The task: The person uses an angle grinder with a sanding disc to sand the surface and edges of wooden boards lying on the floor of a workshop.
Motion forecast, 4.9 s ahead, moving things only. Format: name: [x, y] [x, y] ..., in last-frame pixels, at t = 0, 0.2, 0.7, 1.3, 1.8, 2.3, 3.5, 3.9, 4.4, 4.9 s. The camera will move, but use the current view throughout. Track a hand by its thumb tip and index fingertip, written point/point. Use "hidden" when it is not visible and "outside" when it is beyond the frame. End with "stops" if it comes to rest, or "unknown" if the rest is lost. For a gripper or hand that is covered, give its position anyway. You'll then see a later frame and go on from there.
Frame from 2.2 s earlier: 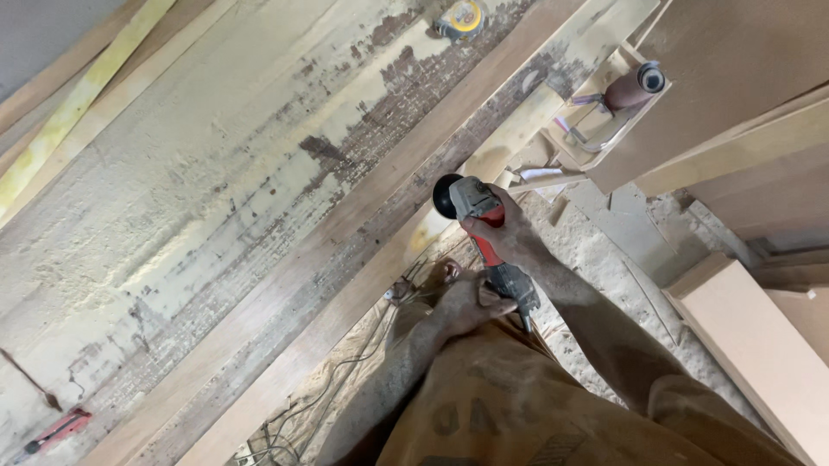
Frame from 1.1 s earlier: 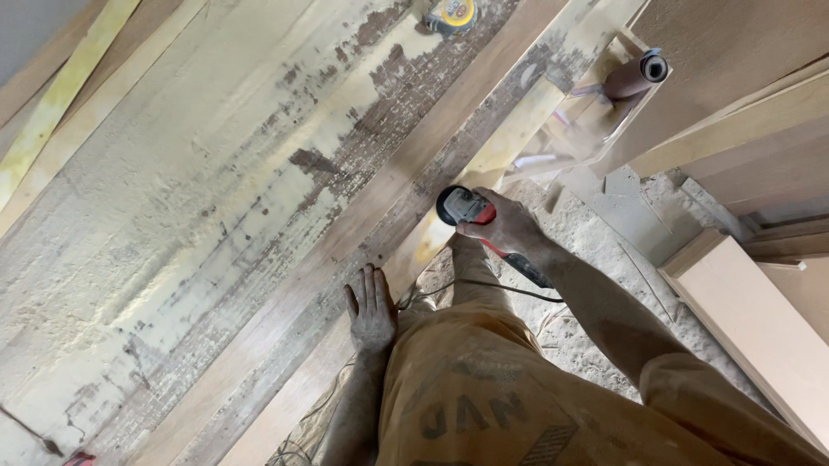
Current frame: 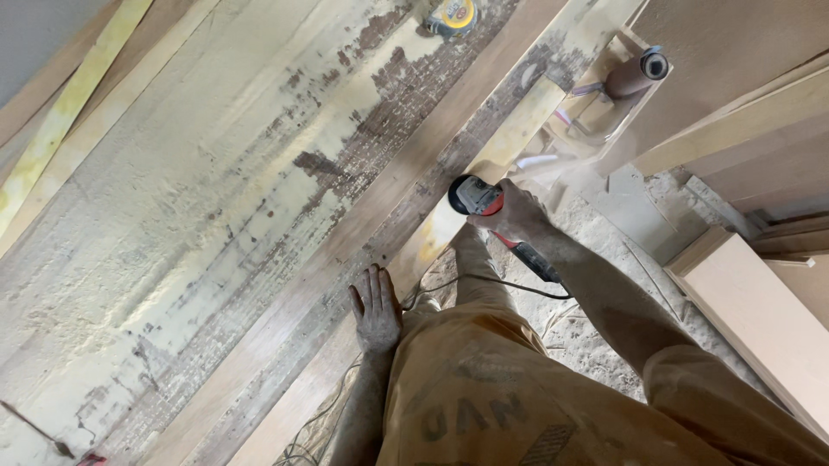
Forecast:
red and black angle grinder: [499, 219] [505, 212] [460, 268] [460, 242] [487, 224] [510, 205] [507, 215] [458, 262] [505, 219] [499, 216]
right hand: [470, 223]/[493, 196] [477, 213]/[502, 187] [438, 281]/[458, 248] [437, 255]/[458, 222] [457, 232]/[480, 204] [483, 199]/[509, 178] [480, 213]/[506, 189] [436, 280]/[450, 242] [472, 209]/[501, 186] [468, 222]/[493, 193]

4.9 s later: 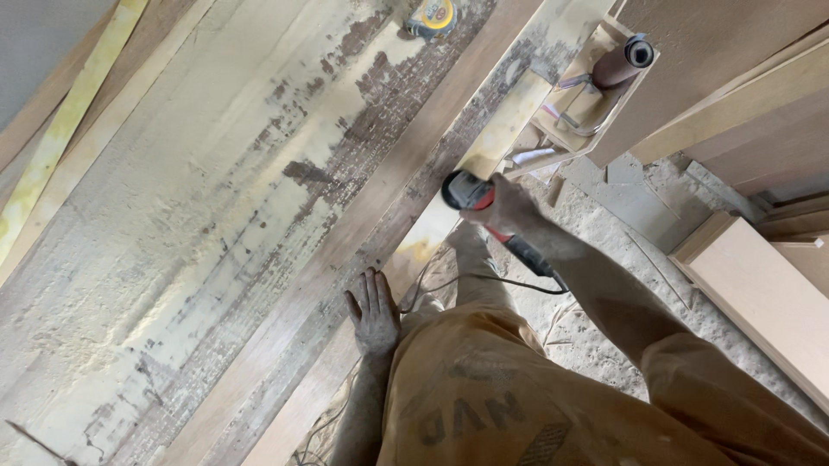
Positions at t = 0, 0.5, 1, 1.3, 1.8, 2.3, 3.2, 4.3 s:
red and black angle grinder: [490, 215] [494, 207] [447, 278] [487, 229] [471, 265] [502, 229] [498, 246] [483, 239]
right hand: [459, 223]/[483, 193] [464, 207]/[488, 186] [428, 282]/[449, 244] [458, 242]/[482, 209] [444, 274]/[466, 238] [469, 235]/[494, 207] [466, 243]/[492, 218] [453, 250]/[477, 221]

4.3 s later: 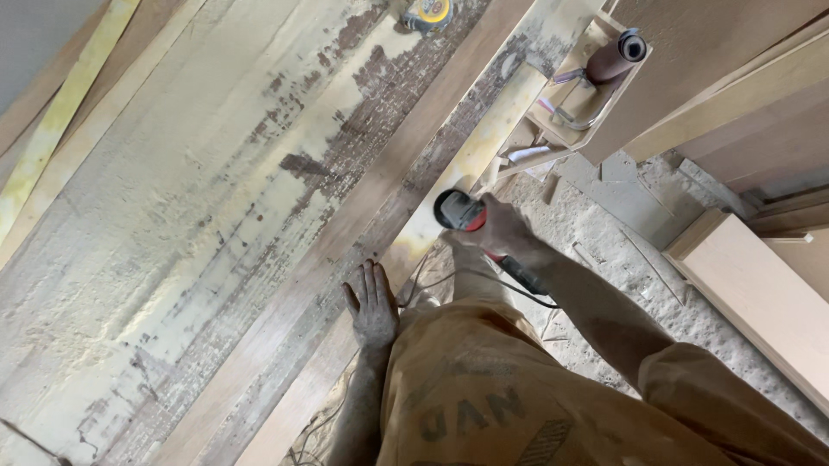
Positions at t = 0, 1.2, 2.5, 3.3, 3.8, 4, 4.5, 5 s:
red and black angle grinder: [482, 230] [492, 205] [502, 219] [481, 250] [503, 235] [465, 272] [480, 263] [502, 233]
right hand: [452, 242]/[476, 213] [460, 201]/[486, 179] [471, 220]/[496, 198] [445, 255]/[470, 226] [471, 235]/[498, 209] [439, 282]/[461, 246] [447, 268]/[471, 236] [473, 228]/[501, 206]

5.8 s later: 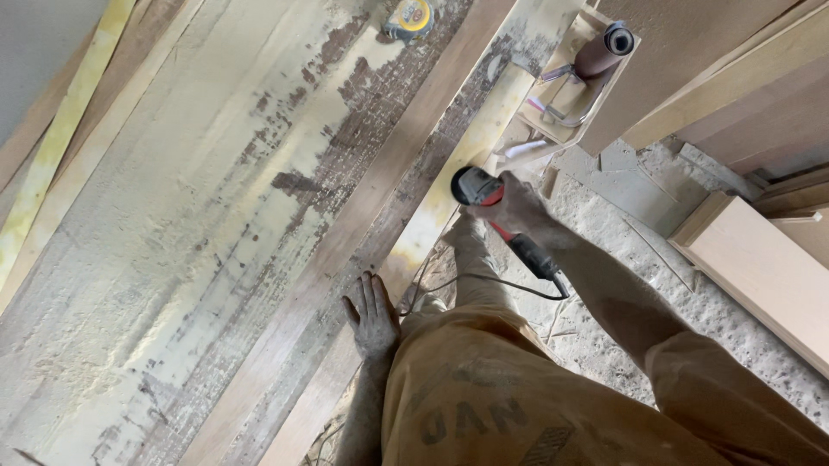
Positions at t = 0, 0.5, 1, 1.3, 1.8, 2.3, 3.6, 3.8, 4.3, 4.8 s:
red and black angle grinder: [499, 216] [497, 215] [490, 218] [475, 255] [528, 224] [577, 288] [451, 363] [440, 363] [430, 351] [467, 349]
left hand: [397, 301]/[376, 279] [398, 300]/[377, 277] [390, 302]/[375, 278] [395, 303]/[375, 278] [388, 302]/[374, 279] [467, 303]/[455, 275] [499, 401]/[476, 390] [484, 403]/[459, 387] [451, 425]/[422, 367] [335, 402]/[297, 380]
right hand: [466, 217]/[490, 193] [466, 212]/[494, 188] [459, 224]/[484, 196] [443, 258]/[468, 227] [497, 205]/[524, 194] [566, 266]/[573, 269] [567, 378]/[582, 350] [534, 368]/[550, 353] [394, 365]/[415, 340] [447, 357]/[448, 336]

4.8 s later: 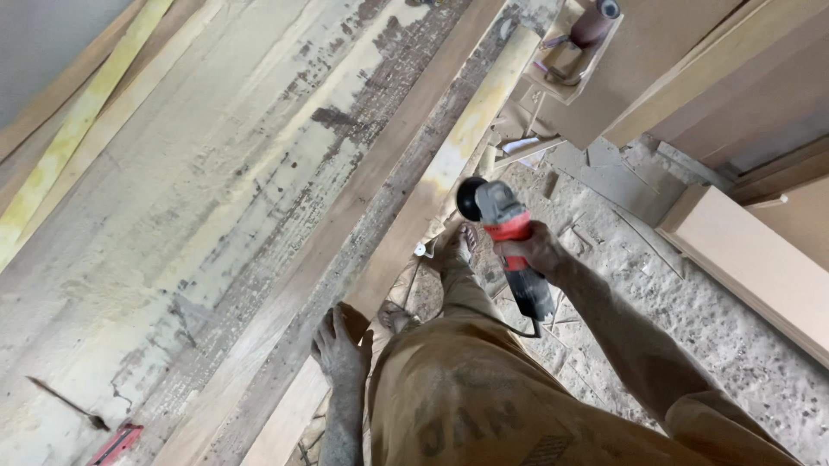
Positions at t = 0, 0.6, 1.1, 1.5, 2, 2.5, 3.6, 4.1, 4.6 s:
red and black angle grinder: [510, 241] [444, 280] [450, 269] [446, 275] [475, 246] [461, 261] [462, 262] [458, 270] [451, 277]
left hand: [372, 329]/[336, 306] [377, 316]/[350, 298] [363, 345]/[327, 325] [387, 303]/[359, 287] stops
right hand: [493, 246]/[491, 235] [419, 294]/[425, 262] [424, 281]/[445, 270] [423, 295]/[445, 279] [438, 254]/[461, 248] [434, 280]/[454, 266] [437, 284]/[456, 268] [437, 292]/[455, 275] [430, 294]/[449, 277]

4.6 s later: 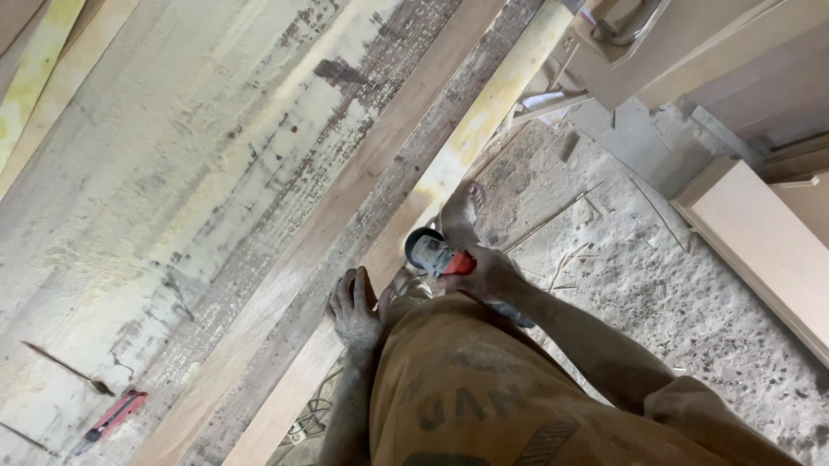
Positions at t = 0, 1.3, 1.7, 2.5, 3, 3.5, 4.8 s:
red and black angle grinder: [459, 267] [464, 242] [501, 213] [451, 246] [451, 248] [454, 250] [479, 238]
long wooden board with yellowish end: [382, 256] [382, 256] [382, 256] [382, 256] [382, 256] [382, 256] [395, 203]
left hand: [392, 288]/[361, 270] [390, 287]/[362, 270] [392, 286]/[364, 269] [495, 301]/[484, 271] [468, 236]/[459, 245] [480, 227]/[467, 235] [381, 256]/[356, 232]
right hand: [436, 286]/[456, 265] [434, 263]/[461, 250] [469, 217]/[493, 213] [416, 253]/[432, 205] [428, 251]/[427, 211] [436, 239]/[437, 204] [443, 234]/[461, 201]

